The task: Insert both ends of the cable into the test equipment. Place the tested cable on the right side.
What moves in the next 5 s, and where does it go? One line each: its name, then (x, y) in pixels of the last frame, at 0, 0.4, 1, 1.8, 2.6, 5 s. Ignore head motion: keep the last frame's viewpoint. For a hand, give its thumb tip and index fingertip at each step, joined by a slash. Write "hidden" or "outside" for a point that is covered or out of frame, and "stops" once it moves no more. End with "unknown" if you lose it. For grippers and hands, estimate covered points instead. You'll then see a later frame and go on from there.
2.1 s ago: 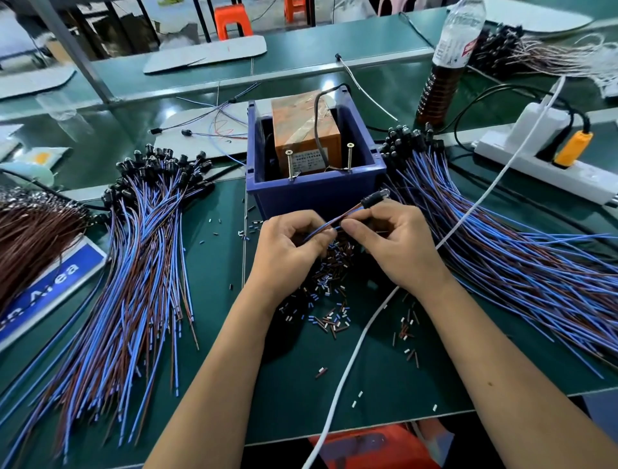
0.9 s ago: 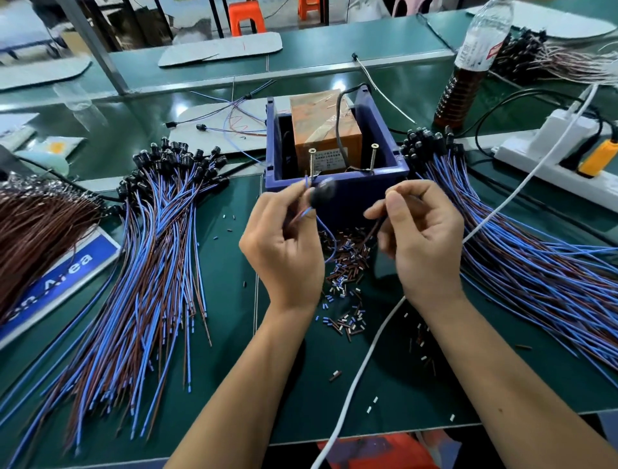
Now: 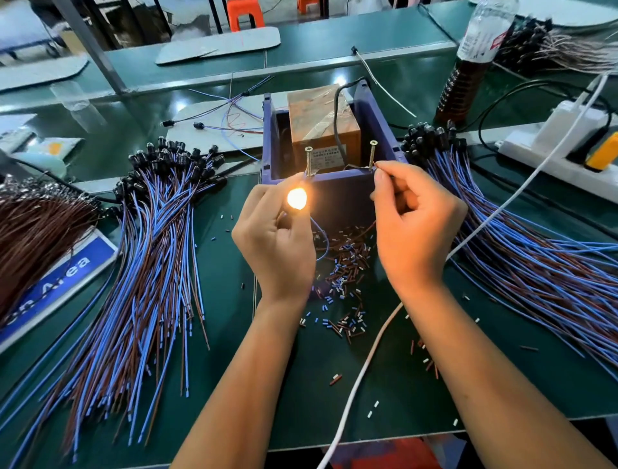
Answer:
blue and brown cable with small bulb: (317, 227) (316, 227) (549, 209) (461, 147) (477, 210) hidden
left hand: (291, 193)/(299, 172) (286, 185)/(290, 179) (566, 230)/(556, 243) (468, 149)/(492, 147) (471, 177)/(453, 198) (209, 96)/(217, 121)
right hand: (391, 167)/(384, 162) (397, 168)/(388, 163) outside outside (494, 224)/(502, 227) (335, 220)/(338, 231)

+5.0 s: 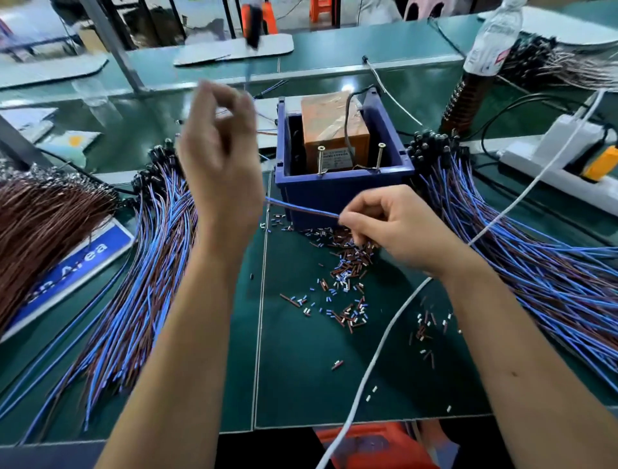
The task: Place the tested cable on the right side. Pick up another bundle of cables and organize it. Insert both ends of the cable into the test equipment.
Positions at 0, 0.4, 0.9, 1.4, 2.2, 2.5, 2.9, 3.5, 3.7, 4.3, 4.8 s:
blue and brown cable with small bulb: (268, 199) (380, 199) (346, 195) (359, 209) (326, 197) (340, 199) (348, 197) (319, 225) (323, 229) (325, 232) (324, 237)
left hand: (236, 95)/(242, 118) (367, 202)/(359, 210) (341, 196)/(335, 204) (357, 213)/(357, 211) (337, 205)/(338, 203) (354, 204)/(352, 205) (344, 197)/(345, 205) (299, 189)/(304, 181) (305, 191)/(312, 184) (306, 192)/(314, 184) (303, 195)/(311, 191)
right hand: (342, 217)/(345, 227) (370, 218)/(368, 223) (379, 217)/(380, 218) (377, 212)/(374, 216) (401, 199)/(403, 203) (366, 214)/(358, 206) (380, 200)/(375, 199) (415, 176)/(408, 171) (407, 175)/(398, 168) stops

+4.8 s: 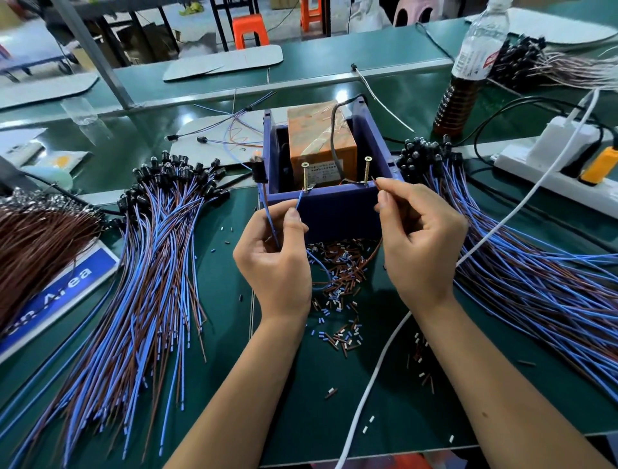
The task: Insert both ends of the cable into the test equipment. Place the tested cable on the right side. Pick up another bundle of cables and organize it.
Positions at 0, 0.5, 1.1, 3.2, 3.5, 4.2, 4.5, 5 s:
blue and brown cable with small bulb: (313, 255) (470, 204) (502, 209) hidden hidden hidden hidden hidden
blue and brown cable with small bulb: hidden hidden hidden hidden (150, 169) (258, 264) (353, 230) (329, 235)
left hand: (290, 213)/(297, 208) (473, 216)/(475, 229) (511, 204)/(517, 190) (186, 222)/(177, 219) (138, 139)/(147, 146) (191, 143)/(218, 156) (358, 228)/(357, 219) (333, 228)/(332, 234)
right hand: (393, 189)/(383, 181) (543, 223)/(551, 207) (616, 220)/outside (223, 282)/(238, 276) (193, 235)/(187, 259) (358, 233)/(356, 240) (353, 232)/(362, 229) (349, 234)/(349, 240)

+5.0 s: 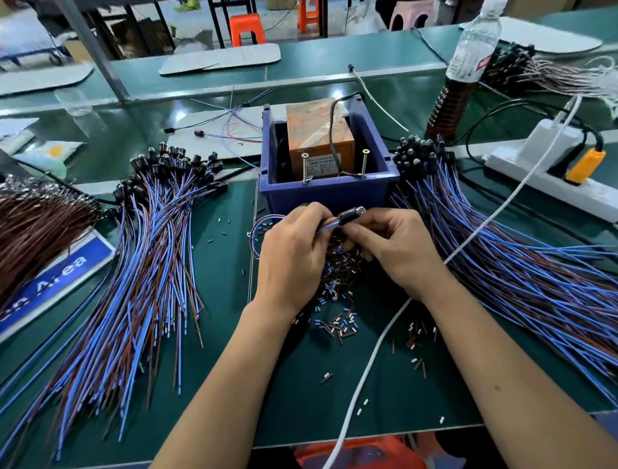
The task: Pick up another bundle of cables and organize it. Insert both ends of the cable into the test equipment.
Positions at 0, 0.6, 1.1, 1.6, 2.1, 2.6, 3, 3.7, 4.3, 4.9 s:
blue and brown cable with small bulb: (325, 227) (327, 231) (327, 232) (315, 227) (324, 231) (310, 224) (314, 229) (311, 232) (382, 200) (533, 226)
left hand: (329, 220)/(328, 226) (332, 226)/(332, 233) (327, 224)/(329, 232) (326, 211)/(331, 222) (322, 208)/(329, 213) (289, 198)/(295, 201) (294, 195)/(298, 186) (291, 196)/(298, 185) (410, 196)/(421, 206) (522, 209)/(548, 196)
right hand: (345, 227)/(344, 232) (353, 220)/(351, 228) (371, 208)/(370, 216) (336, 225)/(334, 210) (362, 206)/(361, 210) (384, 178)/(380, 188) (381, 175)/(371, 176) (380, 174)/(371, 174) (466, 175)/(460, 170) outside

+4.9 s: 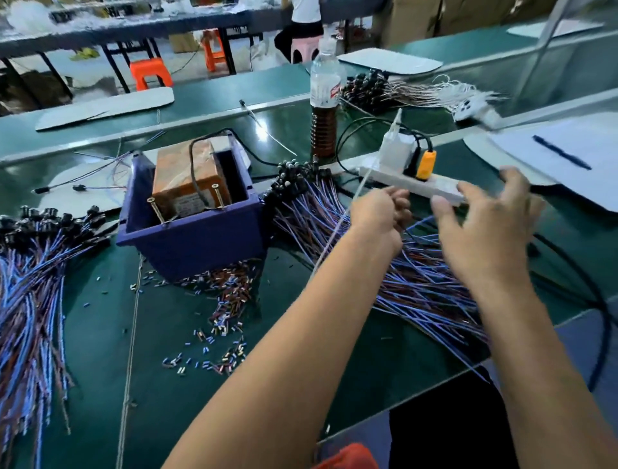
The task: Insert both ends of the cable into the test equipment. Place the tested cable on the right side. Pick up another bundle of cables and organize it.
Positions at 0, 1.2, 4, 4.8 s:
blue and brown cable with small bulb: (391, 222) (341, 237) hidden hidden
blue and brown cable with small bulb: hidden hidden (181, 274) (204, 262)
left hand: (382, 209)/(393, 196) (333, 208)/(320, 237) (134, 204)/(143, 214) (210, 257)/(210, 263)
right hand: (441, 196)/(454, 190) (355, 228)/(365, 232) (230, 260)/(229, 268) (237, 238)/(226, 255)

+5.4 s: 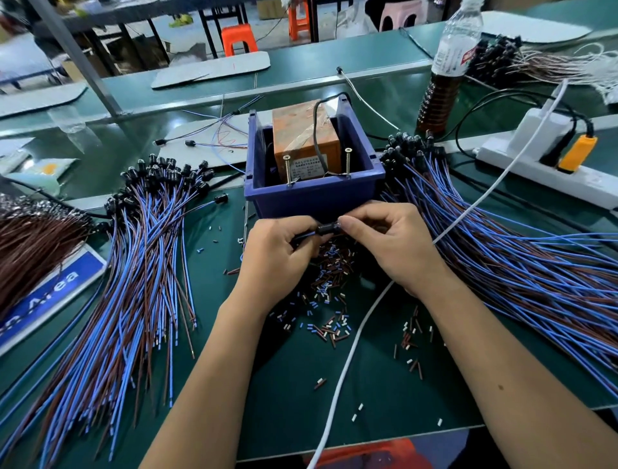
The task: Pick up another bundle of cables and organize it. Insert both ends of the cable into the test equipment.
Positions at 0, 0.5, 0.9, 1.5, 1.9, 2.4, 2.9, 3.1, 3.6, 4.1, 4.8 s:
blue and brown cable with small bulb: (304, 235) (300, 223) (309, 222) (305, 241) (306, 245) (306, 248) (338, 238) (460, 192) (553, 223) (470, 203) (459, 217)
left hand: (324, 231)/(322, 242) (310, 216)/(318, 224) (318, 216)/(327, 224) (285, 193)/(281, 181) (281, 197)/(285, 187) (277, 199)/(282, 190) (321, 173)/(332, 162) (471, 155)/(480, 168) (518, 210)/(546, 205) (450, 179)/(458, 172) (439, 181)/(428, 203)
right hand: (342, 220)/(338, 223) (350, 205)/(347, 201) (334, 213)/(331, 210) (373, 184)/(367, 173) (370, 179)/(365, 162) (371, 179)/(363, 164) (406, 182)/(399, 173) (496, 191)/(487, 181) outside (478, 214)/(492, 190) (471, 225)/(475, 220)

